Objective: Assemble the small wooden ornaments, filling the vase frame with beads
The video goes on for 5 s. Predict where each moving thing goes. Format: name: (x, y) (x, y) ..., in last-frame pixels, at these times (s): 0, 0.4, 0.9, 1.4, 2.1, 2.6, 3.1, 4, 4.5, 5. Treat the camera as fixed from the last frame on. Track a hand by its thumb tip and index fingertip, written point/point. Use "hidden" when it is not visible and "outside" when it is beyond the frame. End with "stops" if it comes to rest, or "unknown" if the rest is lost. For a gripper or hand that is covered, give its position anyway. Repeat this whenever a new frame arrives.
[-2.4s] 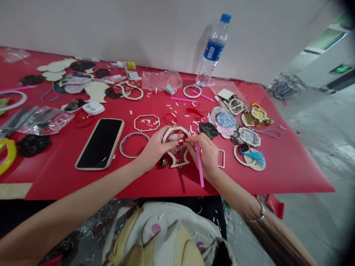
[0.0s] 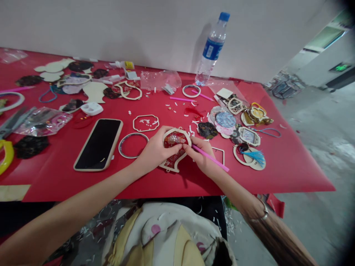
vase-shaped wooden ornament with red inlay: (175, 149) (175, 147) (176, 148) (176, 148) (176, 148) (177, 148) (176, 148) (179, 149) (178, 155) (178, 158)
pink pen-shaped craft tool: (211, 158) (209, 164) (209, 165) (209, 166) (208, 166) (208, 167) (208, 165) (217, 160) (214, 157) (212, 154)
left hand: (182, 145)/(177, 133) (181, 147)/(175, 132) (182, 147)/(176, 133) (181, 147)/(176, 132) (181, 147)/(176, 132) (182, 146)/(176, 132) (179, 146)/(175, 131) (171, 132)/(174, 123) (179, 148)/(184, 149) (180, 149)/(184, 149)
right hand: (183, 146)/(185, 151) (183, 148)/(190, 154) (183, 148)/(191, 154) (183, 148)/(192, 154) (184, 148)/(191, 154) (184, 147)/(191, 154) (183, 147)/(190, 153) (188, 144)/(183, 141) (185, 146)/(183, 150) (184, 148)/(181, 151)

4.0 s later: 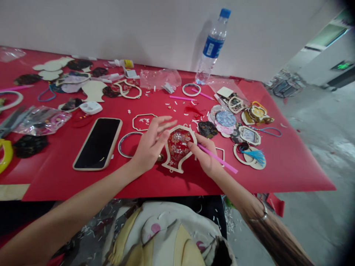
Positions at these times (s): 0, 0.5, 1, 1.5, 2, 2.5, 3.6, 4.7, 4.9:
vase-shaped wooden ornament with red inlay: (179, 148) (178, 155) (178, 157) (177, 158) (182, 151) (186, 146) (180, 137) (183, 141) (180, 147)
pink pen-shaped craft tool: (217, 159) (214, 156) (212, 153) (212, 152) (217, 149) (227, 150) (219, 150) (224, 147) (217, 148)
left hand: (171, 131)/(174, 122) (179, 147)/(184, 148) (180, 148)/(184, 148) (182, 147)/(183, 148) (175, 141)/(177, 145) (168, 135)/(171, 139) (177, 133)/(173, 142) (178, 135)/(172, 149) (169, 131)/(163, 142)
right hand: (188, 143)/(183, 140) (185, 145)/(183, 149) (184, 147)/(181, 151) (184, 147)/(184, 152) (189, 141)/(188, 146) (195, 137)/(191, 138) (191, 135)/(198, 147) (195, 131)/(199, 144) (190, 134)/(198, 147)

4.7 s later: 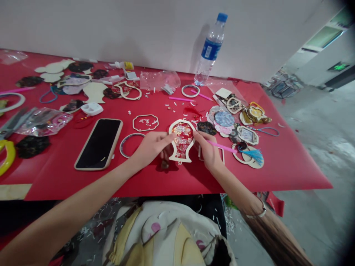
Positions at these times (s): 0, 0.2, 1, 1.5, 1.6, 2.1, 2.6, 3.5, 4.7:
vase-shaped wooden ornament with red inlay: (181, 140) (179, 147) (176, 154) (176, 154) (176, 154) (176, 154) (174, 152) (175, 152) hidden
pink pen-shaped craft tool: (222, 146) (216, 147) (200, 155) (201, 156) (200, 160) (197, 167) (191, 164) (199, 158) (191, 167)
left hand: (177, 135)/(171, 149) (168, 132)/(162, 143) (147, 122)/(147, 125) (156, 122)/(155, 123) (168, 128)/(167, 133) (181, 137)/(180, 140) (171, 132)/(171, 135) (176, 141)/(172, 138) (172, 142)/(171, 144)
right hand: (193, 132)/(197, 143) (189, 134)/(197, 147) (185, 139)/(189, 149) (186, 137)/(186, 144) (186, 138)/(182, 139) (181, 143)/(178, 140) (179, 145)/(178, 145) (186, 138)/(183, 140) (156, 158)/(159, 155)

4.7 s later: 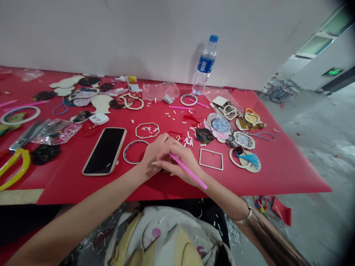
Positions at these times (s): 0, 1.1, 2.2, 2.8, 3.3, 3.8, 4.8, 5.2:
vase-shaped wooden ornament with red inlay: hidden (171, 153) (189, 141) (241, 143) (260, 144) stops
pink pen-shaped craft tool: (187, 170) (186, 181) stops
blue patterned disc: (221, 125) (221, 125) (221, 125) (221, 125) (219, 124) (233, 113) (221, 119) (221, 119)
pink flower-shaped fabric piece: (221, 135) (221, 135) (221, 135) (221, 135) (221, 135) (221, 135) (173, 135) (173, 138)
left hand: (173, 148)/(172, 150) (167, 140)/(165, 142) (165, 118)/(167, 127) (170, 135)/(171, 139) (170, 137)/(170, 142) (170, 138)/(170, 143) (172, 135)/(170, 133) (174, 137)/(171, 136)
right hand: (158, 163)/(161, 160) (197, 150)/(187, 144) (210, 136)/(203, 137) unknown

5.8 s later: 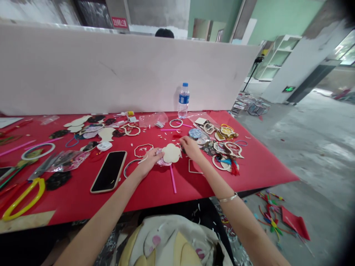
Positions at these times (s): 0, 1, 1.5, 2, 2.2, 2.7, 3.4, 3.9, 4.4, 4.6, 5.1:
flower-shaped wooden backing: (171, 153) (168, 155) (168, 155) (169, 155) (169, 155) (168, 157) (168, 156) (168, 157) (169, 157) (168, 158) (168, 162)
black gold-patterned mesh piece: (189, 149) (189, 149) (189, 149) (189, 149) (186, 147) (190, 145) (196, 141) stops
black flower-shaped mesh piece: (209, 149) hidden hidden hidden hidden hidden hidden (209, 146) (186, 150) (178, 154) (172, 156)
right hand: (182, 140)/(180, 143) (192, 134)/(192, 136) (193, 133)/(194, 133) unknown

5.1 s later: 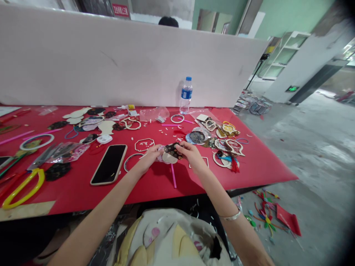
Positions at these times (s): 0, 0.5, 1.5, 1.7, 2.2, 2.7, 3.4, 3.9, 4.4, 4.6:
pink flower-shaped fabric piece: (160, 154) (161, 155) (157, 144) (168, 155) (167, 160) (167, 159) stops
black flower-shaped mesh piece: (173, 151) (176, 155) (179, 149) (178, 156) (175, 155) (175, 152) (177, 157) stops
left hand: (168, 151)/(165, 151) (168, 150)/(167, 151) (156, 139)/(158, 143) (166, 146)/(165, 148) (170, 150)/(169, 151) (168, 149)/(167, 150) (171, 151)/(168, 154) (171, 152)/(169, 149) (170, 150)/(168, 149) (169, 150)/(168, 149)
right hand: (176, 146)/(179, 151) (176, 149)/(174, 148) (181, 144)/(184, 146) (175, 148)/(178, 148) (172, 152)/(176, 151) (172, 150)/(173, 151) (173, 150)/(174, 153) (178, 148)/(177, 150) (214, 148)/(212, 146) (210, 148)/(209, 146)

